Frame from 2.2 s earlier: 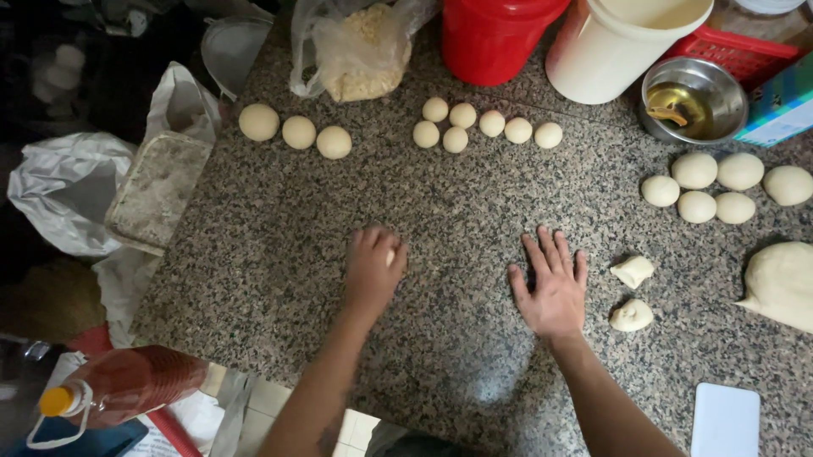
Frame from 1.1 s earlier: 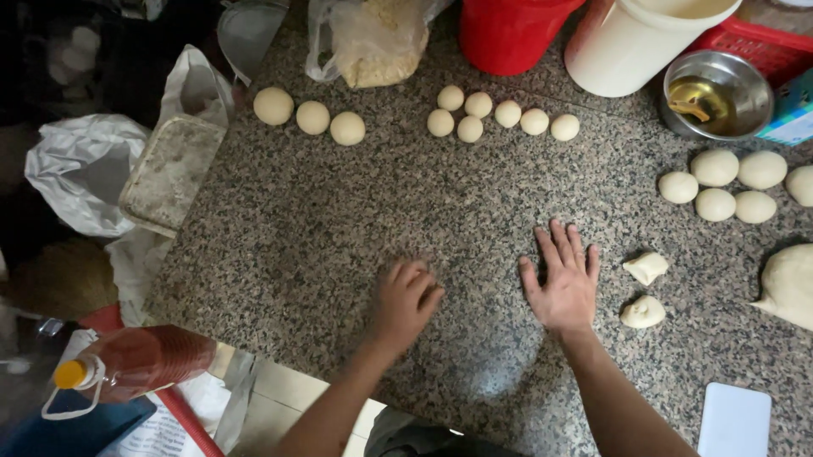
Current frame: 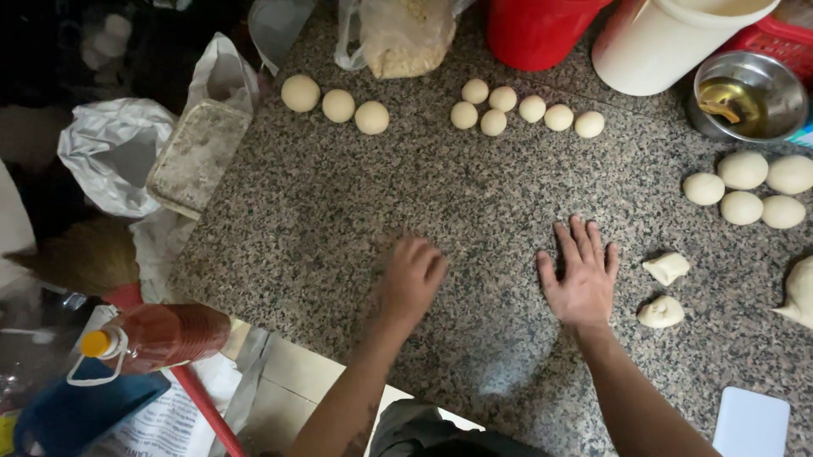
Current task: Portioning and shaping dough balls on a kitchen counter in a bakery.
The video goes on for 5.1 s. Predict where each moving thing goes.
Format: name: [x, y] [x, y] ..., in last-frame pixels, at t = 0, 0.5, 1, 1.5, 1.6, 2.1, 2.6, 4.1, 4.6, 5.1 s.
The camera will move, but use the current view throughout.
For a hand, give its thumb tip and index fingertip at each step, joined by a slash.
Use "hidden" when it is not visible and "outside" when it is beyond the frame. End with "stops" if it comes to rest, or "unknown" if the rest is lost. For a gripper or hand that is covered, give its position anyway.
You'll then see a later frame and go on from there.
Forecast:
small round dough ball: [409, 267] [403, 283] [398, 300] [398, 305] [398, 304] [504, 159] [521, 129] stops
small dough piece: [667, 267] [667, 267] [667, 267] [667, 267] [667, 267] [667, 267] [667, 267] [495, 250] hidden hidden
left hand: [442, 253]/[437, 260] [442, 293]/[435, 278] [421, 316]/[395, 277] [417, 315]/[399, 273] [410, 313]/[401, 275] [509, 169]/[523, 124] [520, 141]/[541, 90] [443, 248]/[440, 228] [515, 265]/[504, 257] [486, 248]/[471, 253]
right hand: [538, 253]/[556, 224] [539, 252]/[557, 225] [537, 252]/[555, 225] [536, 251]/[555, 223] [536, 251]/[555, 221] [537, 245]/[558, 216] [539, 242]/[559, 214] [490, 235]/[487, 225] [572, 254]/[586, 225] [568, 249]/[583, 223]

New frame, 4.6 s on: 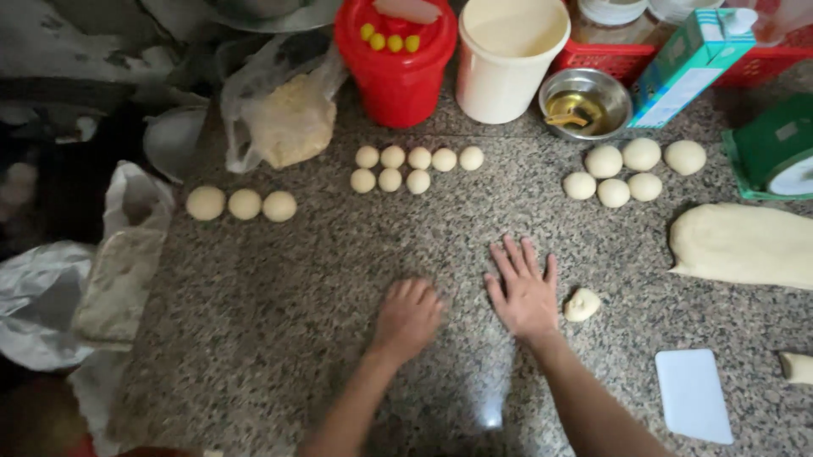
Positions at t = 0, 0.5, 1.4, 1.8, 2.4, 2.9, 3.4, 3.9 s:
left hand: [442, 304]/[431, 298] [413, 295]/[402, 303] [391, 297]/[384, 312] [399, 307]/[392, 317] [359, 270]/[352, 283] [361, 267]/[360, 282] [375, 277]/[367, 296] [382, 300]/[377, 318]

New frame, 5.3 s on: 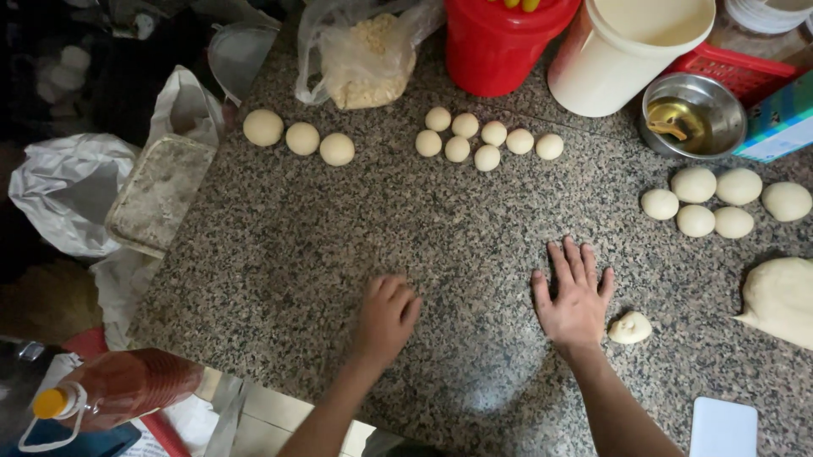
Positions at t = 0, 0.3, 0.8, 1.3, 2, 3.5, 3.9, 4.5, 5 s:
left hand: [422, 294]/[411, 308] [410, 246]/[391, 275] [423, 272]/[411, 285] [430, 293]/[411, 307] [394, 248]/[385, 263] [421, 306]/[405, 316] [407, 284]/[399, 297] [387, 296]/[377, 295] [393, 291]/[380, 287]

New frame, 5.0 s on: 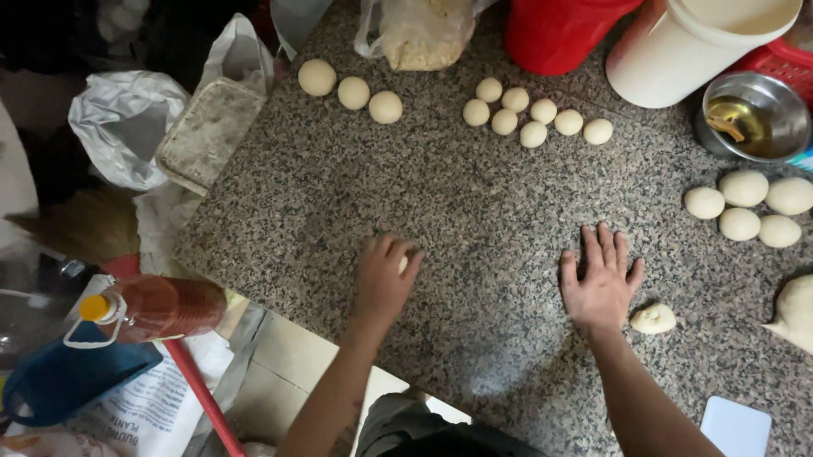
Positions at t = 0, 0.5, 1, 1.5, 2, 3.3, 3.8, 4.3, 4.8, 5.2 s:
small dough piece: [401, 264] [395, 281] [387, 300] [379, 297] [419, 256] [558, 138] stops
small dough piece: [653, 319] [653, 319] [653, 319] [653, 319] hidden hidden [654, 311] [498, 243] hidden hidden
left hand: [424, 252]/[412, 247] [429, 274]/[417, 270] [406, 306]/[394, 278] [398, 311]/[377, 261] [426, 267]/[436, 219] [443, 230]/[442, 199] [435, 236]/[433, 213] [436, 235]/[437, 212] [528, 236]/[508, 241] [507, 200]/[488, 206]
right hand: [565, 254]/[584, 229] [567, 253]/[586, 229] [567, 252]/[585, 228] [564, 249]/[583, 225] [562, 256]/[587, 229] [648, 257]/[650, 244] [644, 319]/[663, 310] [499, 249]/[511, 215] [578, 258]/[601, 233] [580, 255]/[603, 232]

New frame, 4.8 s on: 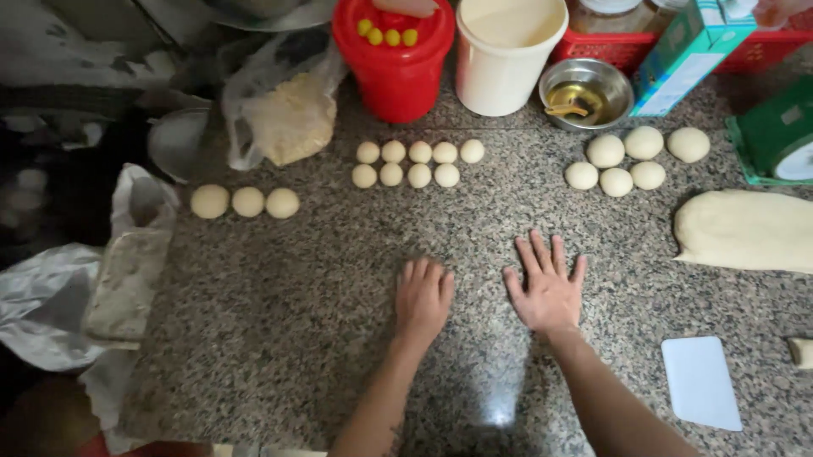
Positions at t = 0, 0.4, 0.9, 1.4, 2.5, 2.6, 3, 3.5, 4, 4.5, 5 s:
left hand: [453, 273]/[440, 281] [426, 244]/[412, 256] [415, 251]/[405, 267] [416, 270]/[405, 291] [388, 290]/[380, 300] [374, 253]/[370, 264] [375, 271]/[368, 284] [377, 254]/[372, 272] [377, 253]/[373, 267] [386, 254]/[375, 269] [392, 268]/[381, 290]

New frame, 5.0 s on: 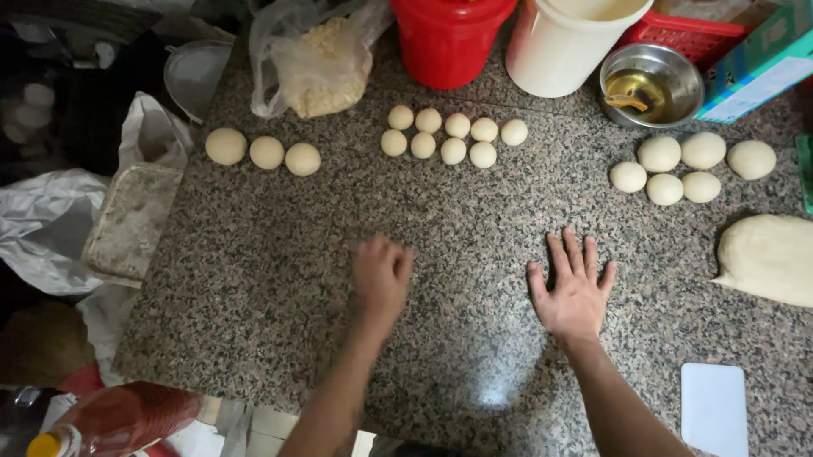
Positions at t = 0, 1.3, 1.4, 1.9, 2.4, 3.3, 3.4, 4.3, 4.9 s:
small dough piece: hidden hidden hidden [384, 312] [366, 303] [359, 318] [360, 322] [365, 358] [404, 296]
left hand: [410, 249]/[396, 271] [406, 251]/[392, 271] [419, 296]/[402, 305] [399, 303]/[392, 309] [383, 292]/[373, 297] [375, 303]/[364, 304] [403, 313]/[389, 308] [384, 365]/[364, 324] [416, 306]/[410, 267]

